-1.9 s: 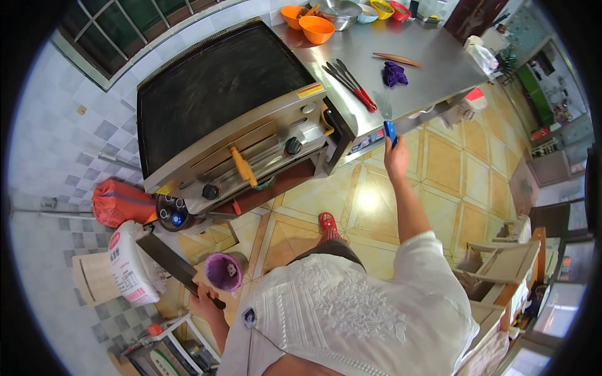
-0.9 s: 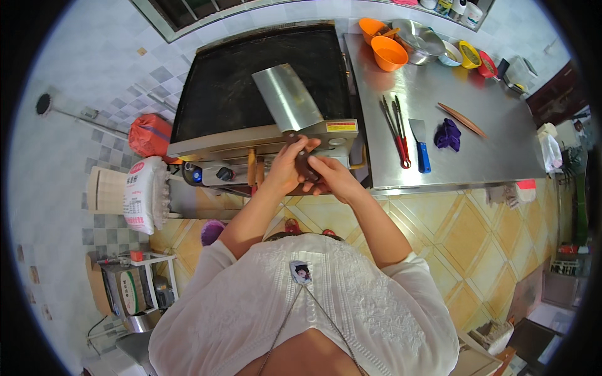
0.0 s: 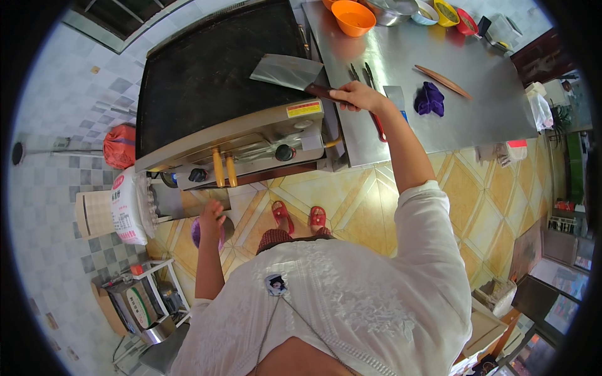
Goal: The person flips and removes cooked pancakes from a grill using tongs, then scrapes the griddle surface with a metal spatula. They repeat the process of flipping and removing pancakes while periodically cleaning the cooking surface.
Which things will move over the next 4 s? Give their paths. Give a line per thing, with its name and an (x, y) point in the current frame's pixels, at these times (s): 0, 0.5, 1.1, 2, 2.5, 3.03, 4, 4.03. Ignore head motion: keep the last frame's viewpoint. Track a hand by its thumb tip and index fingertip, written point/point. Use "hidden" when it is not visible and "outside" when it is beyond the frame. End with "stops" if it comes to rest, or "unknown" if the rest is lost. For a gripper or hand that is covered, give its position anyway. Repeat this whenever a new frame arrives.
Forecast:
red-handled metal tongs: (370, 98) (371, 106) (297, 243) (292, 294) (294, 299) (290, 242) (277, 262) (283, 269)
grill drawer with wooden handle: (216, 153) (215, 153) (232, 215) (226, 245) (226, 245) (231, 245) (233, 255) (232, 257)
round golden pancake: hidden hidden (245, 161) (245, 273) (252, 276) (246, 199) stops
round golden pancake: hidden hidden (207, 175) (203, 211) (203, 211) (203, 211) (216, 250) (221, 259)
round golden pancake: hidden hidden (192, 162) (196, 177) stops
left hand: (213, 205)/(215, 201) (226, 159)/(227, 167) (257, 248)/(257, 252) (239, 279)/(248, 269) (231, 274)/(250, 270) (243, 275)/(247, 275) (237, 277)/(245, 265) (235, 278)/(245, 266)
right hand: (332, 94)/(339, 103) (379, 126)/(383, 124) (308, 267)/(310, 263) (314, 317)/(315, 314) (317, 320)/(318, 317) (320, 259)/(321, 248) (301, 286)/(301, 280) (305, 291)/(305, 286)

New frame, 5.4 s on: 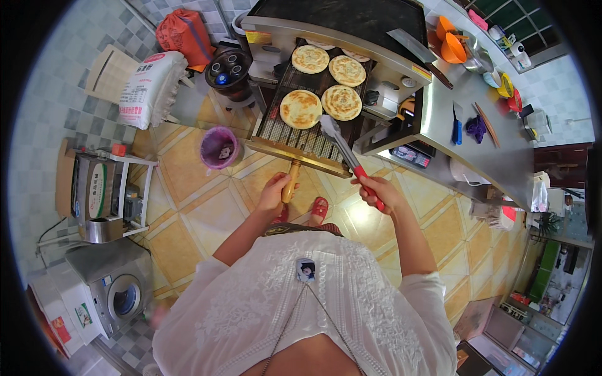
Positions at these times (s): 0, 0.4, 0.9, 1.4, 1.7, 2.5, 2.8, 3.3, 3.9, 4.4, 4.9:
red-handled metal tongs: (352, 161) (345, 128) (365, 165) (361, 152) (374, 145) (327, 102) (324, 94) (323, 128) (302, 153) (353, 146) (391, 134)
grill drawer with wooden handle: (303, 136) (302, 133) (307, 131) (307, 135) (299, 146) (299, 157) (300, 156) (299, 156) (300, 155) (303, 156) (307, 147)
round golden pancake: (341, 102) (341, 102) (341, 102) (335, 106) (332, 117) (332, 126) (332, 126) (332, 126) (332, 126) (332, 126) (336, 114)
round golden pancake: (301, 109) (307, 88) (305, 87) (305, 87) (294, 103) (292, 115) (292, 115) (292, 115) (292, 115) (292, 115) (295, 104)
round golden pancake: (320, 44) (320, 44) (320, 44) (320, 44) (318, 49) (308, 60) (315, 52) (315, 53) (315, 53) (315, 53) (320, 49)
round golden pancake: (309, 59) (309, 59) (309, 59) (309, 59) (304, 71) (300, 80) (300, 80) (300, 80) (304, 79) (304, 79) (311, 70)
left hand: (286, 176)/(288, 179) (288, 177)/(289, 178) (289, 178)/(289, 176) (299, 180)/(295, 187) (293, 197)/(289, 202) (296, 209)/(294, 210) (296, 208)/(292, 207) (297, 208)/(292, 207) (295, 205)/(293, 207) (293, 206)/(289, 209) (293, 199)/(288, 205)
right hand: (361, 178)/(356, 185) (364, 150)/(373, 148) (375, 186)/(373, 194) (371, 166)/(364, 176) (380, 165)/(378, 173) (331, 112)/(326, 121) (325, 108)/(320, 119) (326, 144)/(321, 153) (313, 172)/(311, 184) (364, 166)/(366, 175) (399, 153)/(397, 162)

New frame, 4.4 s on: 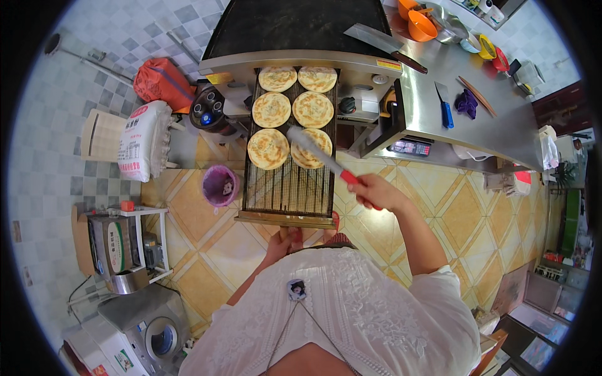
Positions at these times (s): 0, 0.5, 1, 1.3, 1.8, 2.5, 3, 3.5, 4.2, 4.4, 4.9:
red-handled metal tongs: (334, 166) (370, 144) (358, 152) (368, 141) (388, 169) (356, 174) (335, 184) (342, 174) (341, 179) (351, 179) (331, 174)
grill drawer with wooden handle: (288, 188) (288, 180) (288, 142) (287, 100) (295, 74) stops
grill drawer with wooden handle: hidden hidden hidden hidden hidden (297, 115) (290, 179) (291, 181) (290, 178) (292, 179) (295, 170)
round golden pancake: (311, 149) (312, 136) (313, 105) (319, 75) hidden hidden hidden hidden hidden hidden hidden
round golden pancake: (268, 149) (268, 138) (271, 107) (279, 75) hidden hidden hidden hidden hidden hidden hidden
round golden pancake: (271, 110) (274, 100) (275, 75) hidden hidden hidden hidden hidden hidden hidden hidden
round golden pancake: hidden hidden hidden hidden hidden (317, 89) (311, 146) (311, 147) (310, 145) (309, 146) (312, 139)
left hand: (294, 234)/(292, 237) (291, 228)/(288, 235) (293, 190)/(291, 197) (297, 132)/(296, 141) (295, 87)/(301, 91) (303, 148)/(301, 156) (294, 219)/(294, 225) (296, 217)/(294, 224) (297, 218)/(295, 225) (298, 219)/(297, 224) (303, 211)/(301, 214)
right hand: (349, 185)/(353, 193) (383, 162)/(384, 171) (377, 170)/(378, 178) (381, 167)/(379, 175) (383, 199)/(378, 207) (359, 199)/(356, 207) (343, 201)/(341, 208) (367, 195)/(368, 192) (348, 200)/(350, 207) (353, 198)/(355, 204) (343, 202)/(347, 207)

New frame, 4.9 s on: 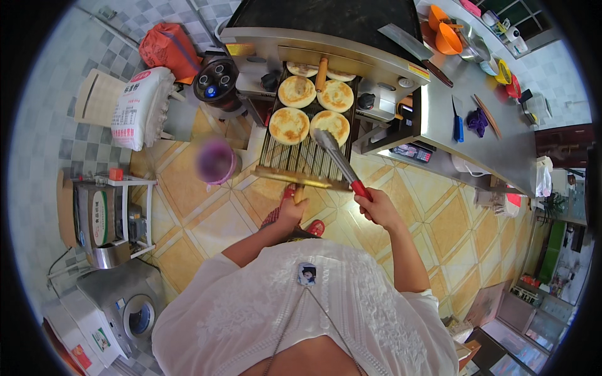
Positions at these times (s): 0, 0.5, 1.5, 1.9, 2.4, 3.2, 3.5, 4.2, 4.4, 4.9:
cleaver with dark wooden handle: (412, 46) (412, 46) (412, 46) (410, 45) (409, 18) (396, 19) (383, 22) (400, 11) (390, 11) (383, 17)
red-handled metal tongs: (344, 167) (388, 172) (434, 112) (443, 93) stops
grill drawer with wooden handle: (305, 158) (318, 86) (308, 86) (308, 86) hidden hidden hidden hidden hidden hidden
round golden pancake: (329, 129) (341, 79) hidden hidden hidden hidden hidden hidden hidden hidden
left hand: (306, 200)/(304, 203) (315, 101)/(316, 109) (270, 129)/(271, 133) (268, 154)/(269, 158) (251, 145)/(251, 149) (240, 139)/(237, 142) (241, 132)/(241, 135) (239, 144)/(238, 149) stops
right hand: (356, 197)/(358, 202) (387, 202)/(385, 204) (433, 123)/(439, 131) (428, 80)/(430, 74) (417, 38)/(420, 49) (404, 37)/(412, 50) (400, 39)/(409, 50) (399, 26)/(408, 35) (398, 29)/(408, 39) (400, 34)/(410, 42)

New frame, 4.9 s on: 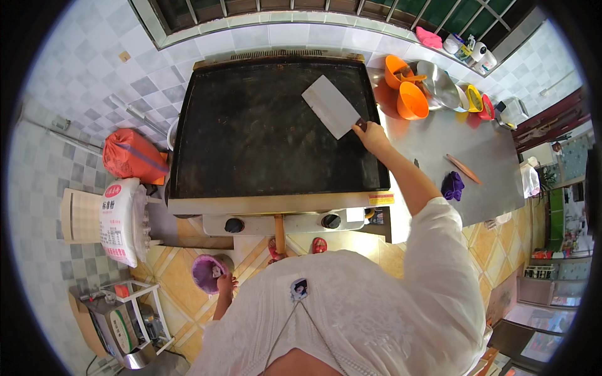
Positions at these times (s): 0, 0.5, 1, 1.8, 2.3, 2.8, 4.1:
cleaver with dark wooden handle: (335, 109) (339, 111) (334, 111) (326, 114) (300, 132) (284, 132) (273, 92)
left hand: (230, 272)/(231, 275) (231, 273)/(232, 276) (228, 266)/(230, 269) (229, 277)/(231, 279) (232, 283)/(232, 285) (236, 284)/(238, 288) (237, 288)/(240, 292)
right hand: (357, 123)/(370, 126) (361, 131)/(375, 135) (352, 133)/(364, 136) (344, 140)/(357, 141) (329, 142)/(342, 141) (311, 139)/(326, 134) (285, 107)/(302, 105)

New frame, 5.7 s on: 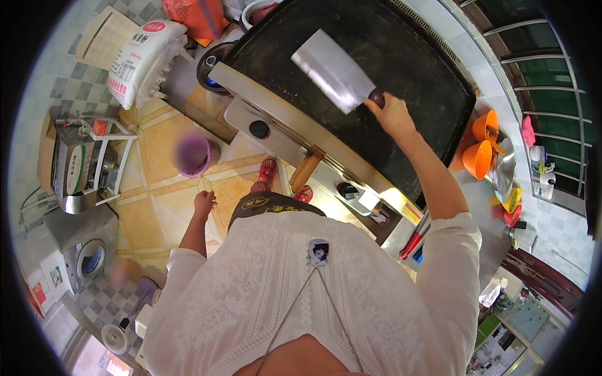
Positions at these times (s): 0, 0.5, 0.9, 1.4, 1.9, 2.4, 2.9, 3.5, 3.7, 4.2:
cleaver with dark wooden handle: (337, 74) (325, 89) (335, 69) (306, 77) (294, 72) (290, 55) (290, 58) (288, 57) (277, 65) (296, 53)
left hand: (213, 192)/(213, 197) (209, 201)/(210, 206) (211, 195)/(212, 199) (208, 200)/(209, 205) (209, 195)/(210, 199) (208, 199)/(209, 204) stops
right hand: (363, 106)/(378, 107) (360, 110)/(376, 109) (361, 97)/(376, 99) (341, 96)/(357, 95) (332, 88)/(350, 86) (327, 74)/(343, 73) (319, 79)/(334, 78) (319, 77)/(335, 77) (310, 84)/(325, 83) (324, 75)/(340, 75)

